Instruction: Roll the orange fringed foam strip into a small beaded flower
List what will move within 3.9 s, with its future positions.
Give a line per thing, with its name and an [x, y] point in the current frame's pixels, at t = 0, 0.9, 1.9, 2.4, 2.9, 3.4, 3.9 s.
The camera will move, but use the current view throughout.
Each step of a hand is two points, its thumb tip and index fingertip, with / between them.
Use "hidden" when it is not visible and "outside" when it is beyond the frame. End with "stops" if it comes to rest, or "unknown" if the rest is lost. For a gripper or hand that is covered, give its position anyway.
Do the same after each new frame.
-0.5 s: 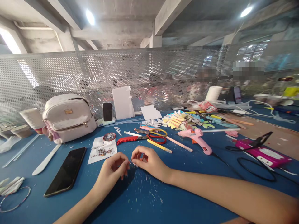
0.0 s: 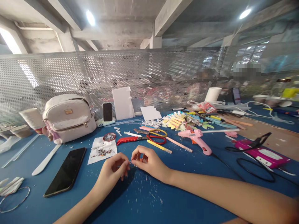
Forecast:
right hand: [132, 161]/[133, 161] [131, 167]/[135, 164] [135, 162]/[141, 163] [136, 162]/[140, 163] [137, 162]/[138, 162] [135, 157]/[138, 164] [133, 155]/[138, 163]

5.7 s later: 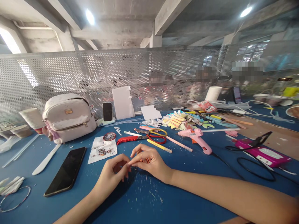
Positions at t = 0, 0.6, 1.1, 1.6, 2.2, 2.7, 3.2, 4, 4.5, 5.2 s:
right hand: [132, 164]/[129, 164] [132, 167]/[134, 166] [132, 161]/[130, 162] [131, 161]/[134, 163] [131, 163]/[136, 162] [132, 160]/[130, 162] [131, 162]/[133, 163] [131, 161]/[133, 162] [132, 158]/[136, 162] [132, 157]/[134, 160]

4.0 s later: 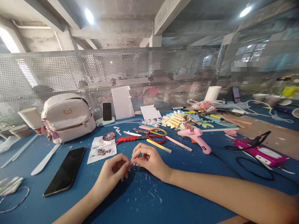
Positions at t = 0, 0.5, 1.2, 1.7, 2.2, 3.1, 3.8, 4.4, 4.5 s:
left hand: [130, 161]/[130, 168] [129, 160]/[130, 167] [130, 161]/[129, 168] [130, 160]/[130, 167] [130, 160]/[129, 167] [129, 160]/[129, 166] [125, 155]/[125, 162] stops
right hand: [130, 160]/[132, 162] [131, 157]/[135, 162] [131, 157]/[133, 159] [131, 156]/[135, 160] [134, 152]/[136, 156] [131, 159]/[133, 161] [130, 160]/[131, 161] [130, 158]/[132, 160] [130, 157]/[133, 158]

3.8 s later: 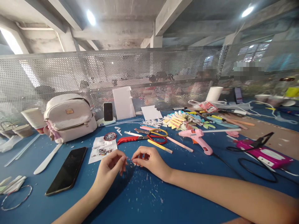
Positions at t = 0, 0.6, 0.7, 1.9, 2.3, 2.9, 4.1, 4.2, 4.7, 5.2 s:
left hand: [126, 155]/[126, 163] [127, 156]/[127, 163] [128, 157]/[128, 164] [130, 160]/[130, 166] [130, 161]/[131, 167] [130, 161]/[130, 167] [131, 160]/[130, 167] [130, 160]/[130, 167] [129, 156]/[127, 163] [128, 155]/[127, 161]
right hand: [131, 160]/[132, 161] [131, 158]/[133, 160] [131, 157]/[134, 159] [136, 151]/[138, 159] [134, 159]/[140, 157] [135, 153]/[138, 159] [143, 138]/[144, 147] [142, 143]/[142, 149] [141, 147]/[146, 158] [144, 172]/[145, 174]

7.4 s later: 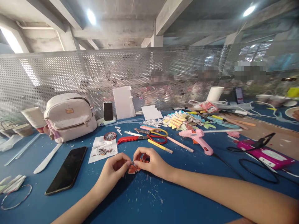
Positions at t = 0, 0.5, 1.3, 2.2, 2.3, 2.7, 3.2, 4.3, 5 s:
orange fringed foam strip: [134, 167] [135, 168] [139, 165] [135, 172] [135, 172] [134, 160] [136, 159] [134, 162] [134, 163]
left hand: [133, 160]/[131, 167] [132, 159]/[130, 166] [126, 153]/[125, 159] [127, 154]/[126, 159] [126, 154]/[126, 159] [126, 154]/[125, 159] [126, 154]/[125, 159] [130, 156]/[129, 163] [131, 160]/[131, 166]
right hand: [134, 162]/[135, 163] [134, 161]/[137, 161] [136, 154]/[138, 155] [135, 175]/[135, 174] [135, 179]/[135, 177] [136, 162]/[137, 163] [137, 159]/[139, 160] [136, 163]/[137, 163] [134, 163]/[135, 164]

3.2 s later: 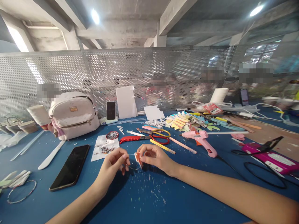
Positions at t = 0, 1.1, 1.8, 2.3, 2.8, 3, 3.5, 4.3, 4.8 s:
orange fringed foam strip: [139, 159] [137, 161] [137, 163] [138, 165] [139, 166] [139, 167] [140, 167] [138, 169] [137, 165]
left hand: [130, 153]/[128, 159] [133, 156]/[131, 163] [134, 160]/[134, 165] [134, 161]/[134, 168] [135, 162]/[135, 168] [135, 163]/[135, 169] [136, 165]/[136, 162] [137, 168]/[135, 167] [137, 168]/[135, 164]
right hand: [140, 159]/[141, 160] [139, 162]/[140, 163] [137, 163]/[138, 164] [137, 159]/[139, 161] [137, 162]/[138, 164] [137, 163]/[139, 166] [137, 158]/[140, 162] [137, 158]/[140, 163] [138, 154]/[140, 159]

